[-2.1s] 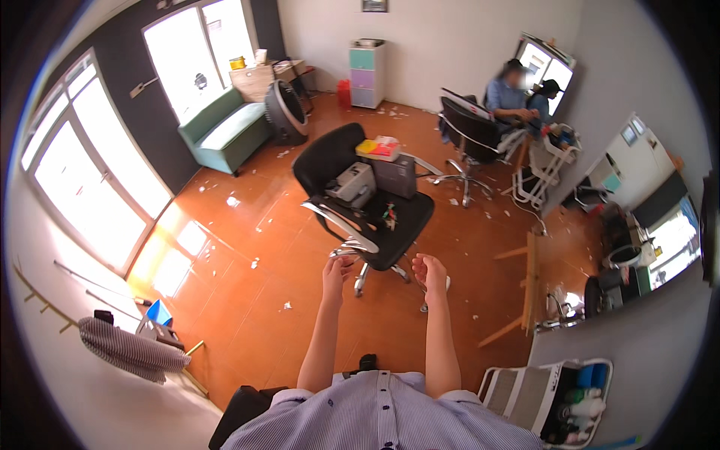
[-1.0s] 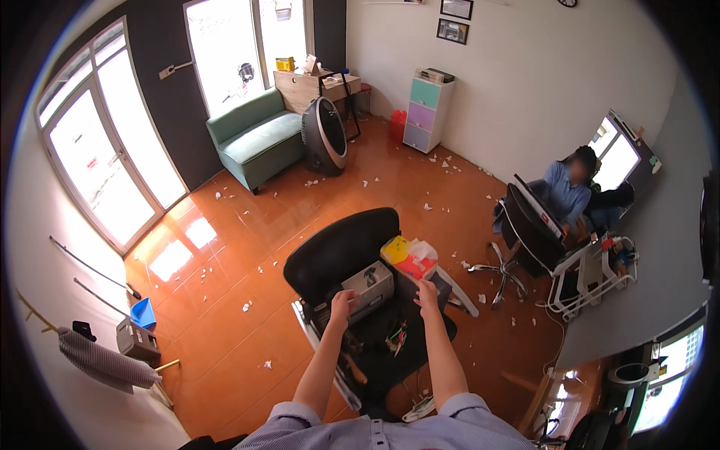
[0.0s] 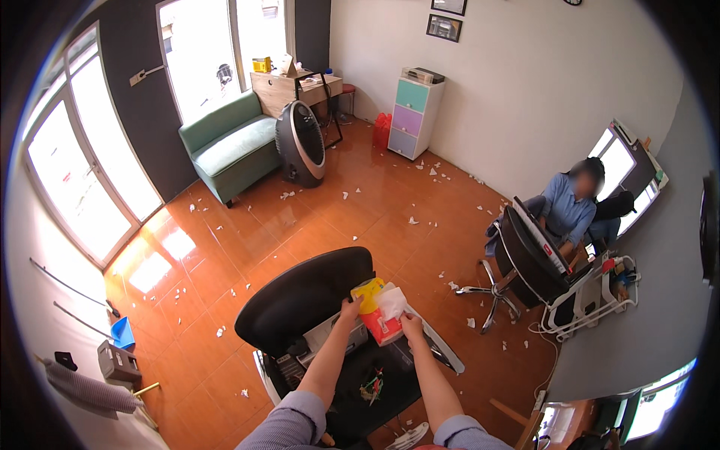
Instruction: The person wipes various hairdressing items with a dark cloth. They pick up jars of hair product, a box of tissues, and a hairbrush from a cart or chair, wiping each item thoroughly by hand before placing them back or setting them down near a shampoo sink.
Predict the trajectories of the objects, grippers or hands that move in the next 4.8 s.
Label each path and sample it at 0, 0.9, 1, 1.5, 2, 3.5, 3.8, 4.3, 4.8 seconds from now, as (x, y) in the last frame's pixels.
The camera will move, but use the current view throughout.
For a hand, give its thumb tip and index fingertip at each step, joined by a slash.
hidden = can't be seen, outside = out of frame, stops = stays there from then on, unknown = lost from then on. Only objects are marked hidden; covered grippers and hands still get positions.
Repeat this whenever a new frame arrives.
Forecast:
yellow and red tissue pack: (380, 312) (345, 389) (332, 412) outside outside hidden hidden hidden hidden
left hand: (363, 295)/(347, 298) (311, 375)/(321, 361) (299, 394)/(309, 378) outside outside unknown
right hand: (399, 313)/(403, 315) (407, 394)/(394, 386) (389, 424)/(379, 408) outside unknown

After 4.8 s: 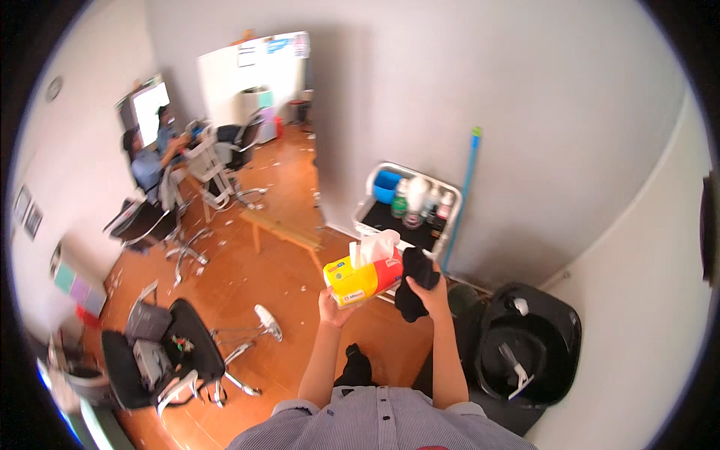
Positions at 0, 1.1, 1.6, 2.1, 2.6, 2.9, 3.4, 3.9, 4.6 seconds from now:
yellow and red tissue pack: (364, 273) (152, 406) (151, 423) (153, 425) (153, 426) (151, 425) (151, 426) (155, 429) (147, 421)
black cloth: (415, 281) (152, 409) (158, 441) outside outside (150, 432) (161, 442) (156, 396) (147, 394)
left hand: (329, 287)/(346, 270) (165, 436)/(156, 417) outside/(160, 437) outside/(163, 440) outside/(162, 443) outside/(159, 436) outside/(159, 439) outside/(158, 437) outside/(146, 432)
right hand: (408, 282)/(422, 257) (162, 416)/(138, 404) (164, 440)/(143, 434) (170, 449)/(149, 445) outside/(152, 448) (158, 436)/(139, 429) (166, 441)/(147, 438) (148, 399)/(141, 390) (129, 384)/(133, 390)

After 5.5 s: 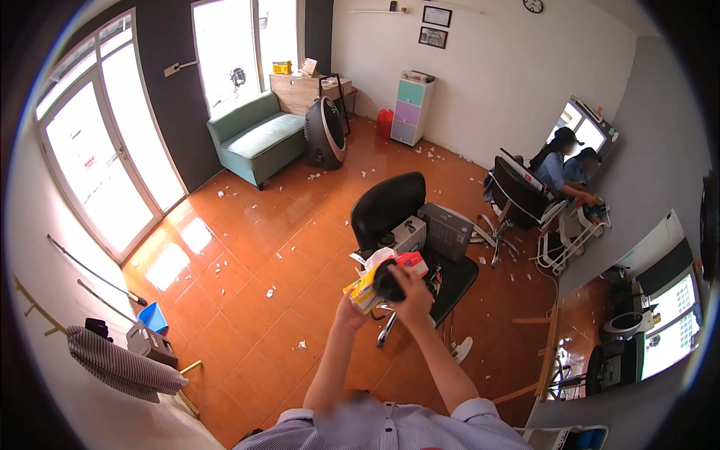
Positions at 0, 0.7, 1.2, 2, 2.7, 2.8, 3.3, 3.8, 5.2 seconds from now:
yellow and red tissue pack: (384, 279) (396, 275) (488, 312) (558, 432) outside outside outside outside outside
black cloth: (389, 281) (398, 291) (485, 337) outside outside outside outside outside outside
left hand: (355, 284)/(368, 280) (364, 284)/(382, 281) (459, 306)/(473, 308) (551, 412)/(555, 423) outside outside outside outside outside
right hand: (389, 297)/(392, 269) (400, 303)/(404, 277) (477, 350)/(493, 328) outside unknown

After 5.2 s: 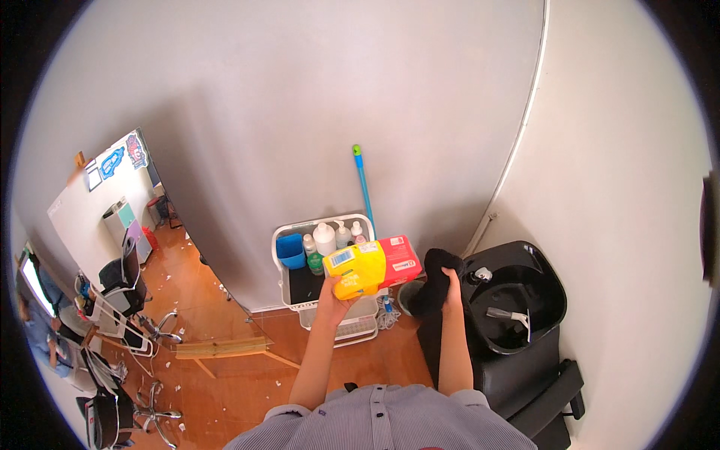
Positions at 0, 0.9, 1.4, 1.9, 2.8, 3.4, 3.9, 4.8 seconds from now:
yellow and red tissue pack: (372, 268) (383, 269) (420, 260) (435, 271) (426, 270) (421, 262) (409, 270) (429, 261)
black cloth: (434, 280) (429, 274) (474, 258) (456, 253) (429, 276) (467, 279) (446, 278) (427, 282)
left hand: (339, 276)/(348, 267) (347, 287)/(347, 275) (393, 272)/(389, 264) (419, 275)/(407, 267) (403, 283)/(393, 276) (388, 282)/(393, 270) (377, 284)/(375, 278) (408, 287)/(401, 277)
right hand: (442, 268)/(435, 267) (446, 256)/(430, 248) (476, 247)/(480, 240) (455, 265)/(462, 240) (430, 287)/(429, 259) (467, 273)/(460, 255) (447, 266)/(440, 262) (434, 287)/(421, 273)

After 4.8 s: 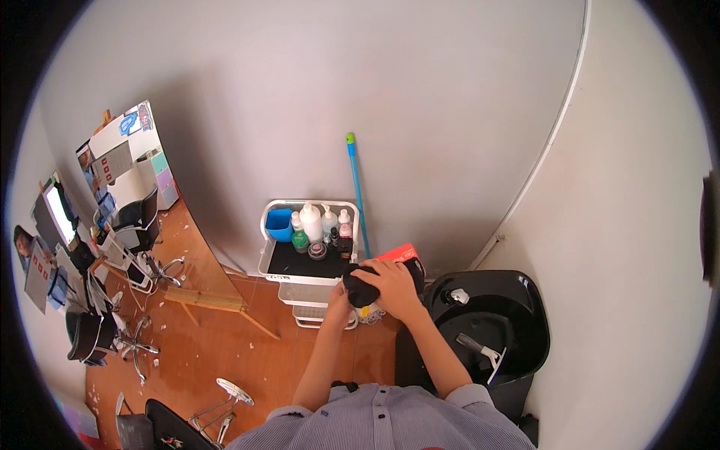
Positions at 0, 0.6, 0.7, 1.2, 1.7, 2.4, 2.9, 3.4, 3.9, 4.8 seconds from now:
yellow and red tissue pack: (388, 265) (413, 294) (421, 295) (416, 278) (412, 281) (326, 274) (282, 255) stops
black cloth: (366, 285) (431, 280) (455, 282) (451, 289) (442, 298) hidden hidden hidden hidden hidden
left hand: (357, 285)/(356, 274) (399, 296)/(398, 281) (404, 298)/(404, 281) (397, 283)/(392, 269) (391, 287)/(389, 276) (303, 289)/(305, 281) (260, 279)/(261, 280) (266, 266)/(264, 258) (275, 249)/(271, 239) (277, 265)/(275, 254)
right hand: (375, 292)/(360, 273) (436, 294)/(432, 270) (456, 297)/(458, 273) (446, 300)/(466, 287) (432, 307)/(449, 294) (359, 267)/(354, 265) (300, 252)/(306, 244) (295, 250)/(301, 239) (294, 252)/(296, 248) (291, 268)/(300, 260)

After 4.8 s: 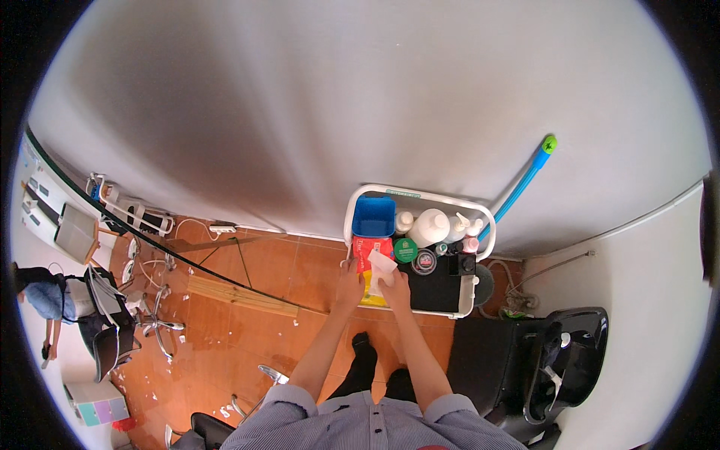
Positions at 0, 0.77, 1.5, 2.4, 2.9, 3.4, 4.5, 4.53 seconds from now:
left hand: (361, 275)/(357, 258) (347, 281)/(341, 264) (344, 296)/(332, 289) outside outside outside outside outside
right hand: (380, 280)/(391, 265) (365, 282)/(383, 281) (378, 299)/(393, 282) (300, 448)/(294, 443) outside outside outside outside

